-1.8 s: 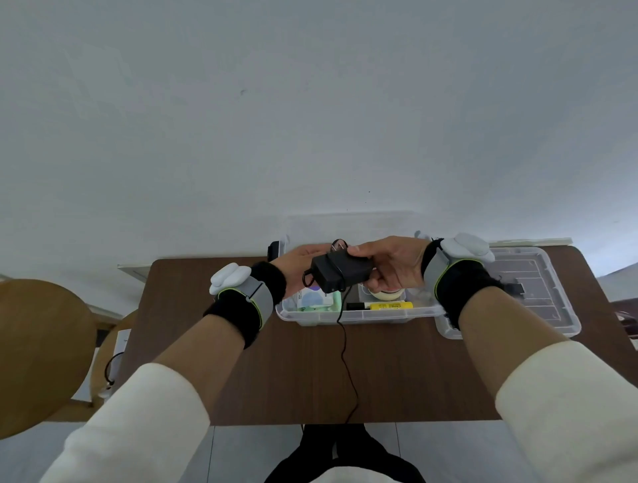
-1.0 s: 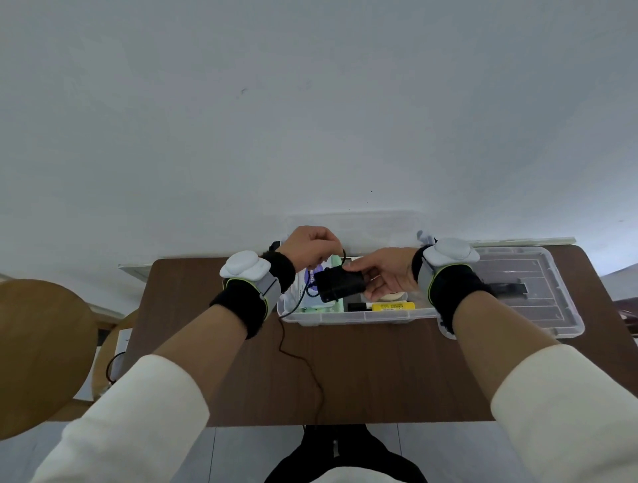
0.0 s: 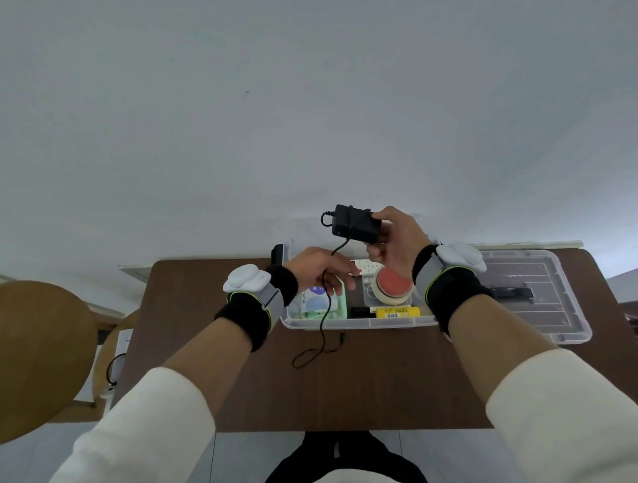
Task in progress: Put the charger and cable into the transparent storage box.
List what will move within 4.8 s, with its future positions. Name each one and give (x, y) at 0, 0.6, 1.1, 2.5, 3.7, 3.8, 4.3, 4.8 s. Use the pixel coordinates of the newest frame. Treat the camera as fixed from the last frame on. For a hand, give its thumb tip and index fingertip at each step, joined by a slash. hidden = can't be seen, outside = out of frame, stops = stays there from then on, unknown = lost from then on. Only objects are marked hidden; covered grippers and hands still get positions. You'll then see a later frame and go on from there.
black charger with cable: (356, 224) (330, 241) (348, 272) (360, 208) (348, 290) (349, 281) (357, 238) (349, 234)
left hand: (350, 269)/(357, 275) (365, 287)/(354, 321) (323, 279)/(327, 288) (352, 267)/(359, 284) (325, 260)/(336, 253) (332, 258)/(339, 247) (354, 253)/(357, 260) (338, 278)/(354, 285)
right hand: (370, 219)/(367, 231) (346, 233)/(341, 244) (355, 254)/(346, 272) (375, 208)/(368, 219) (352, 275)/(360, 281) (354, 267)/(363, 273) (362, 238)/(363, 247) (364, 230)/(360, 239)

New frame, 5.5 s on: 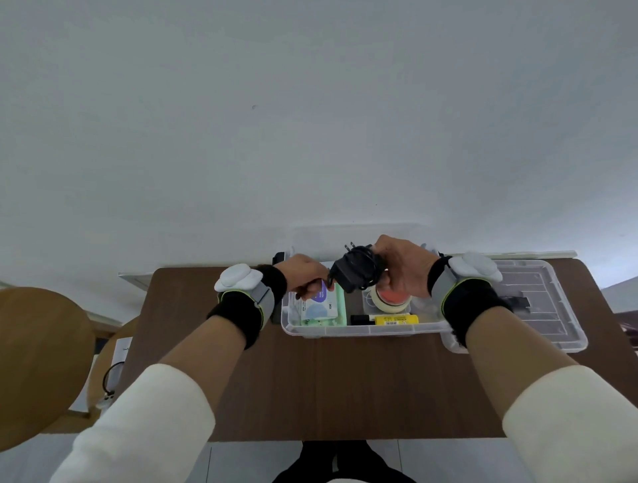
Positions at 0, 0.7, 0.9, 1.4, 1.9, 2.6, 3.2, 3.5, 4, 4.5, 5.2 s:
black charger with cable: (357, 269) (350, 279) (355, 267) (359, 253) (361, 255) (363, 279) (358, 293) (356, 292) stops
left hand: (328, 278)/(326, 290) (332, 251)/(334, 257) (331, 254)/(338, 252) (346, 260)/(347, 259) (345, 264)/(347, 262) (348, 283)/(354, 281) (345, 292)/(346, 294) (344, 291)/(346, 298) (345, 292)/(346, 289) (342, 288)/(345, 288) (350, 294)/(352, 276)
right hand: (370, 253)/(373, 260) (357, 265)/(366, 269) (360, 257)/(369, 264) (369, 249)/(375, 254) (367, 264)/(368, 254) (364, 291)/(375, 279) (358, 305)/(368, 303) (351, 306)/(362, 290) (356, 303)/(363, 292) (358, 298)/(359, 293) (358, 298)/(360, 289)

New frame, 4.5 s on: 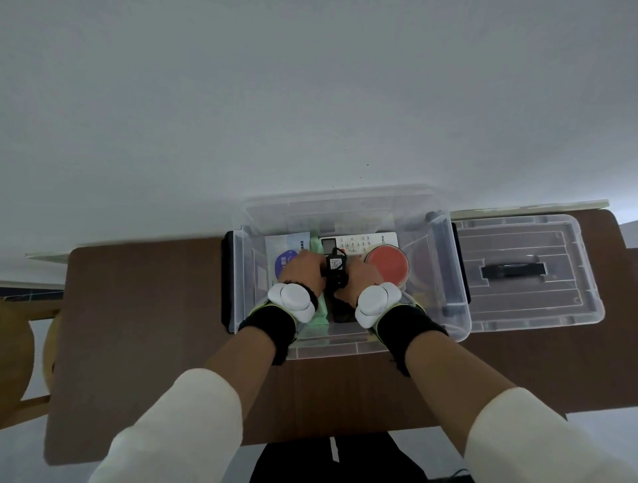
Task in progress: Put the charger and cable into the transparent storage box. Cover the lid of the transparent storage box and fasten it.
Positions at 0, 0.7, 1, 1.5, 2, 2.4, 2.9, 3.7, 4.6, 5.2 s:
transparent lid with black handle: (513, 271) (513, 271) (513, 271) (513, 271) (513, 271) (513, 271) (513, 271) (513, 271) (515, 271) (545, 274)
left hand: (320, 270)/(324, 267) (330, 279)/(333, 252) (330, 279)/(332, 258) (333, 280)/(325, 256) (346, 286)/(339, 261) (377, 274)/(374, 248) (481, 266)/(485, 243) (539, 282)/(525, 259) (501, 278)/(495, 264) (535, 283)/(521, 265)
right hand: (340, 282)/(341, 273) (340, 283)/(342, 268) (342, 284)/(342, 271) (344, 288)/(350, 268) (365, 286)/(384, 252) (411, 266)/(414, 272) (513, 275)/(510, 264) (566, 279)/(555, 266) (543, 271)/(527, 260) (566, 284)/(564, 266)

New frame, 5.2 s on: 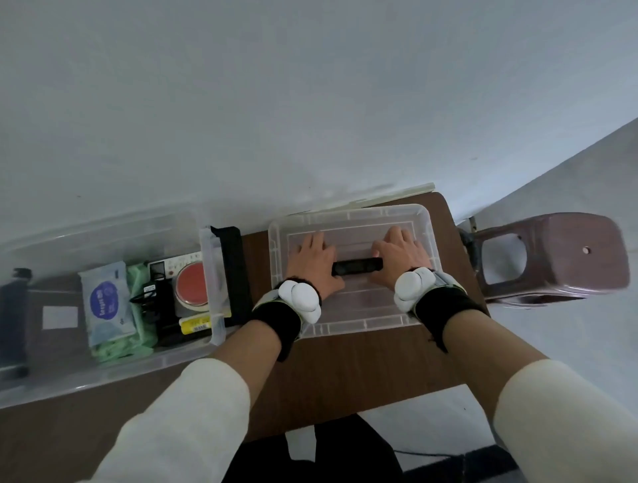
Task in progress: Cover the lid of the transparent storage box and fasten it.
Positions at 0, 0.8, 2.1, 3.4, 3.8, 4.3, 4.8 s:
transparent lid with black handle: (356, 267) (303, 265) (82, 302) (95, 298) (110, 291) stops
left hand: (339, 278)/(330, 261) (283, 281)/(268, 257) (50, 317)/(47, 299) outside (4, 295)/outside (4, 294)/outside (2, 292)/outside
right hand: (371, 273)/(374, 256) (318, 278)/(332, 243) (109, 302)/(122, 275) (175, 258)/(220, 229) (186, 257)/(239, 247) (184, 261)/(237, 257) (187, 257)/(233, 258)

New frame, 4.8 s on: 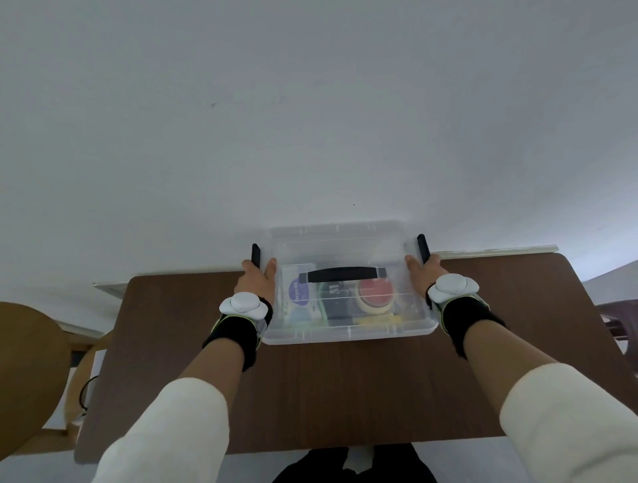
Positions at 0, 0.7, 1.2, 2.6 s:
black charger with cable: (335, 292) (335, 292) (346, 294) (487, 284)
transparent lid with black handle: (343, 275) (343, 275) (356, 276) (528, 264)
transparent storage box: (345, 296) (344, 296) (358, 298) (537, 285)
left hand: (272, 261)/(252, 275) (272, 261)/(254, 273) (283, 262)/(267, 275) (459, 249)/(437, 260)
right hand: (410, 257)/(432, 266) (411, 257)/(431, 263) (425, 259)/(442, 267) (600, 245)/(605, 254)

